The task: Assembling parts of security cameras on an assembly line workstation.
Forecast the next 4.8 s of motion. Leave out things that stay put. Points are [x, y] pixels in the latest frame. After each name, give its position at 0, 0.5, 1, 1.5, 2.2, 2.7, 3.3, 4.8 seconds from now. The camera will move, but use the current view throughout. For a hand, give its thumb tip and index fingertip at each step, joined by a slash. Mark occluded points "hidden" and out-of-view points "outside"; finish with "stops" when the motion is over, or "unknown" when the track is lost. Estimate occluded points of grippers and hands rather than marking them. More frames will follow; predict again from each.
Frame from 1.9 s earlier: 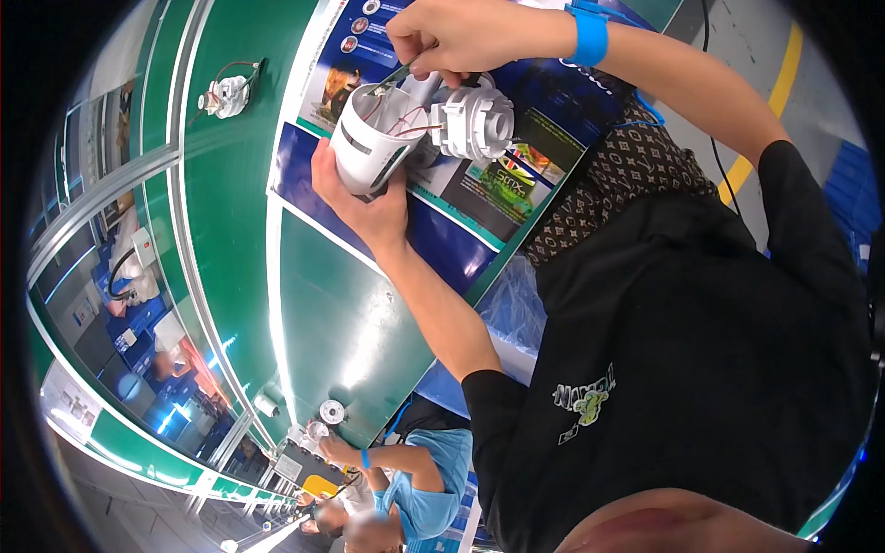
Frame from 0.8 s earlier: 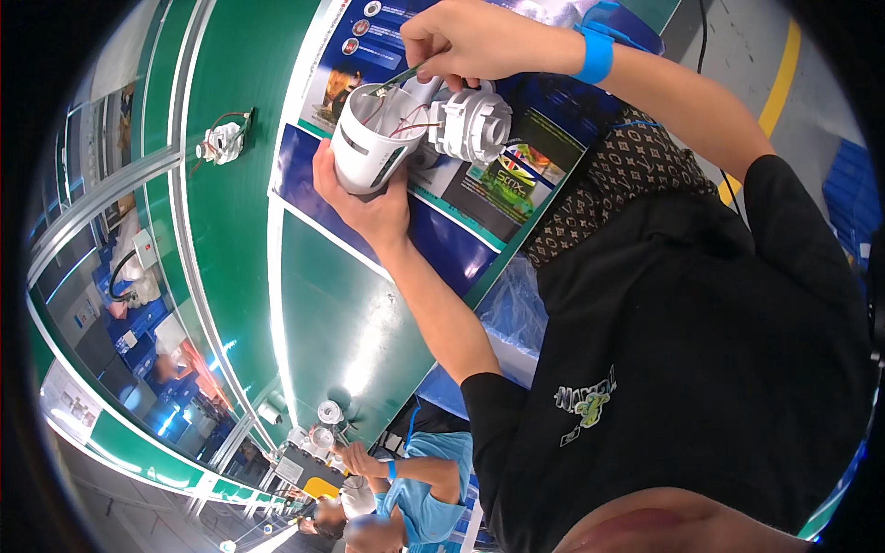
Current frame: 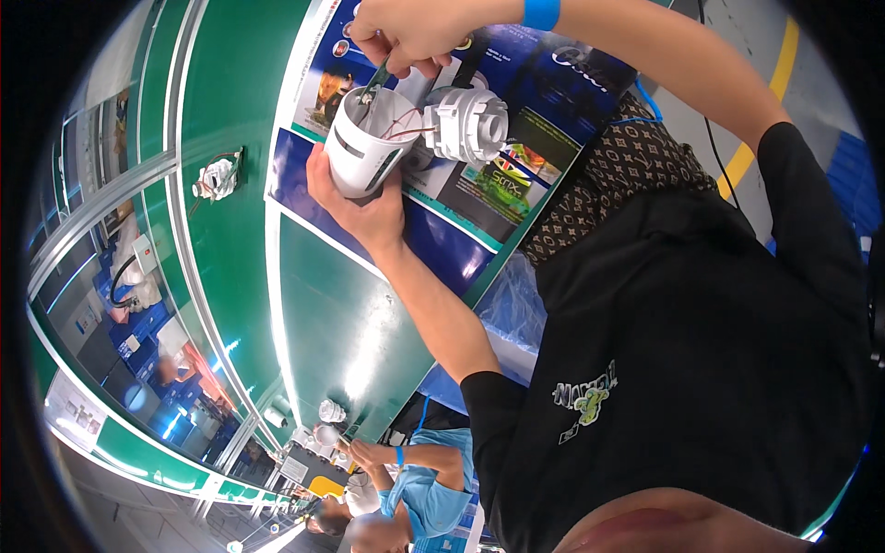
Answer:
white cylindrical housing: [366, 142] [368, 147] [376, 145] [370, 138] [392, 137] [422, 127] [414, 157] [446, 166]
white motor assembly with wires: [465, 124] [465, 124] [465, 124] [465, 124] [440, 128] [466, 100] [471, 203] [433, 172]
narrow green circuit board: [376, 80] [366, 97] [368, 110] [361, 107] hidden hidden hidden hidden
left hand: [396, 159]/[320, 151] [397, 162]/[323, 154] [403, 163]/[326, 148] [398, 158]/[322, 149] [431, 162]/[351, 148] [451, 154]/[373, 130] [436, 155]/[371, 166] [512, 175]/[411, 120]
right hand: [409, 63]/[408, 61] [382, 100]/[364, 87] [378, 110]/[373, 101] [505, 171]/[471, 63] [483, 135]/[442, 159] [509, 139]/[458, 46] [521, 203]/[454, 182] [492, 236]/[416, 116]

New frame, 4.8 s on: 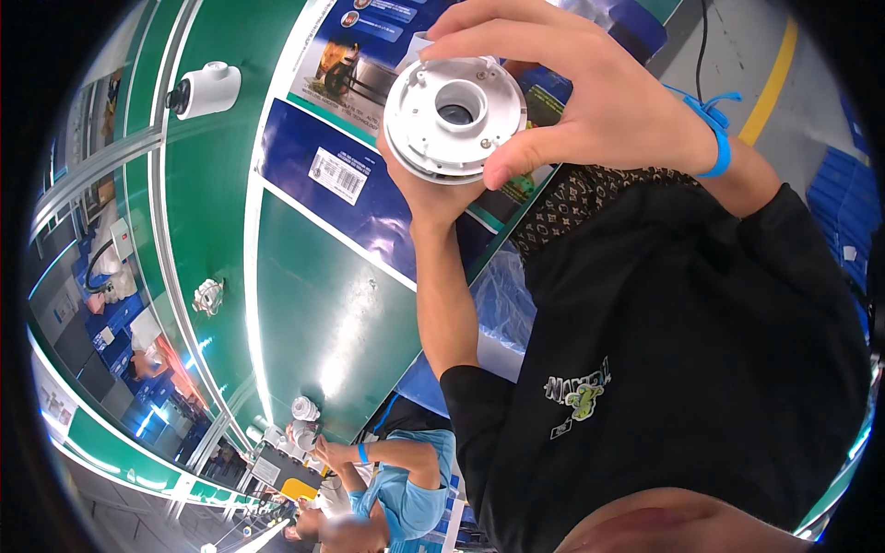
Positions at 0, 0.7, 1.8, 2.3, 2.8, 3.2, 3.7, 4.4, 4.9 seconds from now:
white cylindrical housing: [440, 149] [481, 99] [235, 66] [223, 86] stops
left hand: [512, 153]/[415, 90] [523, 148]/[417, 81] [268, 45]/[215, 37] [305, 17]/[264, 24] [455, 50]/[420, 36] [457, 38]/[431, 24] [458, 60]/[451, 52] [451, 80]/[448, 86] [451, 90]/[443, 80]
right hand: [507, 189]/[444, 53] [511, 41]/[427, 24] [423, 103]/[419, 112] [427, 66]/[417, 78] [434, 18]/[446, 44] [447, 21]/[441, 43] [456, 43]/[468, 53] [447, 75]/[468, 85] [448, 77]/[466, 85]

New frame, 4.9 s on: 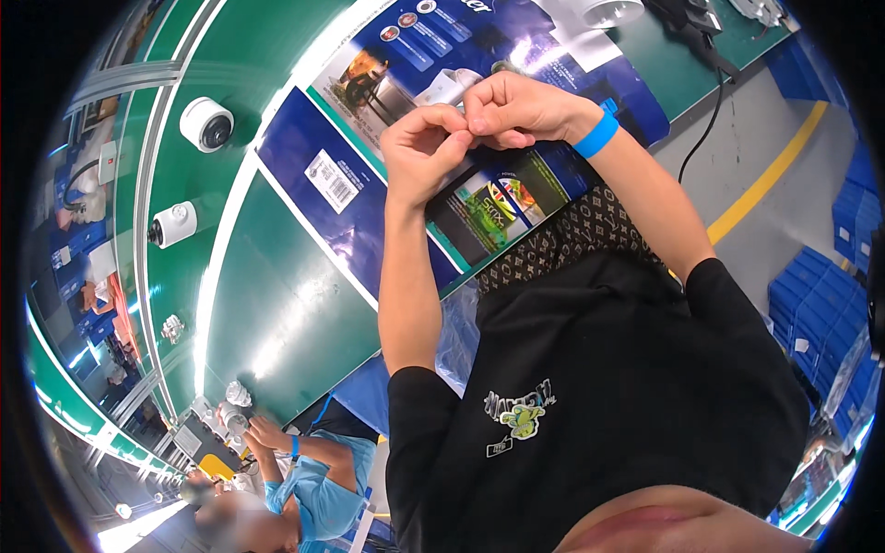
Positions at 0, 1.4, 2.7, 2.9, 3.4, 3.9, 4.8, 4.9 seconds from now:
left hand: [465, 135]/[462, 124] [430, 128]/[435, 140] [450, 8]/outside [442, 64]/[376, 39] [477, 118]/[435, 70] [491, 117]/[453, 63] [495, 119]/[435, 59] [492, 118]/[435, 64]
right hand: [468, 124]/[480, 134] [452, 94]/[446, 108] [454, 107]/[460, 117] [464, 89]/[477, 102] [467, 88]/[481, 104] [508, 75]/[522, 91] [510, 69]/[514, 89] [508, 73]/[513, 93]

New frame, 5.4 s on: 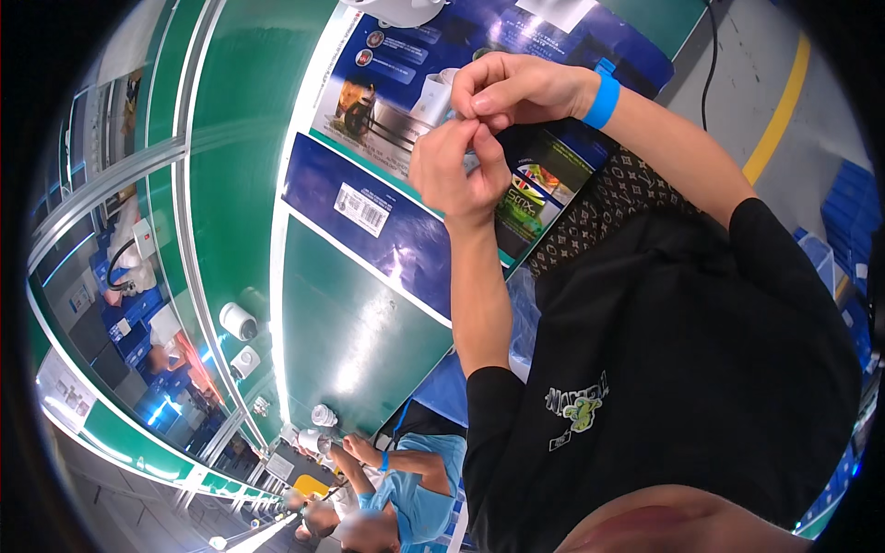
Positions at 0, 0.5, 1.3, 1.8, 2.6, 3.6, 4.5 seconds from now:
white motor assembly with wires: hidden hidden hidden hidden hidden outside [249, 64]
narrow green circuit board: hidden hidden hidden hidden hidden outside [291, 24]
left hand: [482, 121]/[469, 121] [449, 119]/[445, 109] [453, 122]/[451, 111] [423, 127]/[420, 113] [454, 122]/[448, 116] [377, 108]/[380, 100] [278, 66]/[224, 92]
right hand: [468, 107]/[464, 120] [458, 119]/[449, 118] [468, 125]/[455, 116] [463, 97]/[448, 101] [483, 92]/[459, 111] [448, 122]/[437, 132] [438, 146]/[437, 151]

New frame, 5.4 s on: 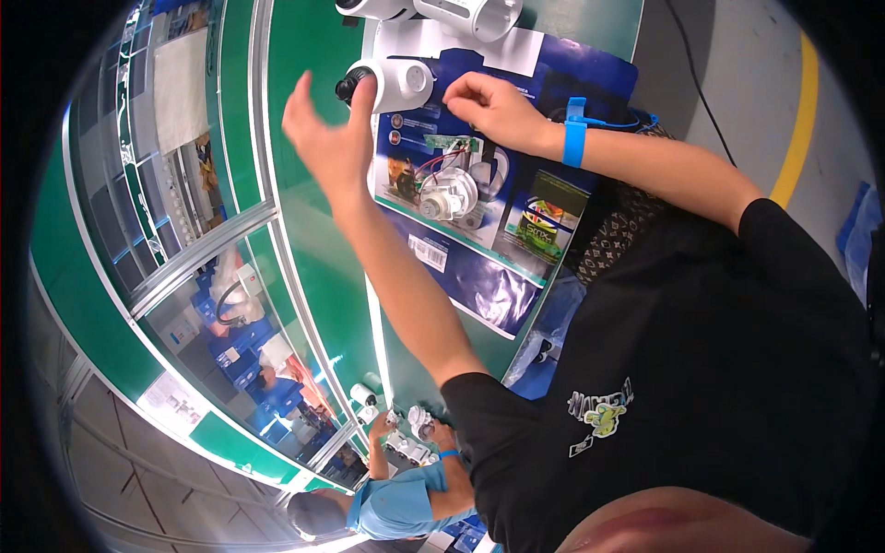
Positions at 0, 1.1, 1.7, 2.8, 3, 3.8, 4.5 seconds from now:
white cylindrical housing with black cap: [391, 84] [386, 215] [395, 208] [417, 219] [404, 236] [421, 237] [421, 235]
narrow green circuit board: [460, 152] [460, 152] [374, 157] [383, 142] [382, 168] [393, 216] [400, 209]
left hand: [377, 87]/[313, 77] [407, 210]/[373, 232] [427, 207]/[379, 225] [455, 216]/[385, 231] [441, 218]/[373, 256] [466, 218]/[381, 253] [466, 217]/[380, 251]
right hand: [452, 105]/[447, 102] [393, 171]/[394, 147] [391, 166]/[392, 142] [398, 137]/[401, 140] [401, 147]/[387, 146] [424, 198]/[405, 197] [429, 189]/[409, 193]

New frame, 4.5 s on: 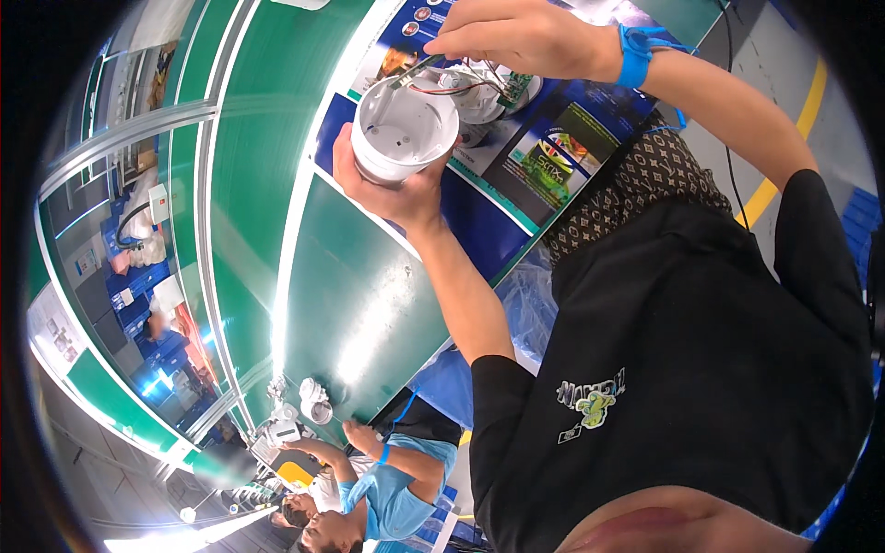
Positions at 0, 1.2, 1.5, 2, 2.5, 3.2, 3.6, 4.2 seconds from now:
right hand: [467, 59]/[438, 54] [483, 67]/[467, 58] [482, 60]/[451, 49] [480, 61]/[447, 52] [478, 66]/[459, 59] [476, 68]/[462, 60] [476, 74]/[470, 63] [440, 80]/[423, 63]

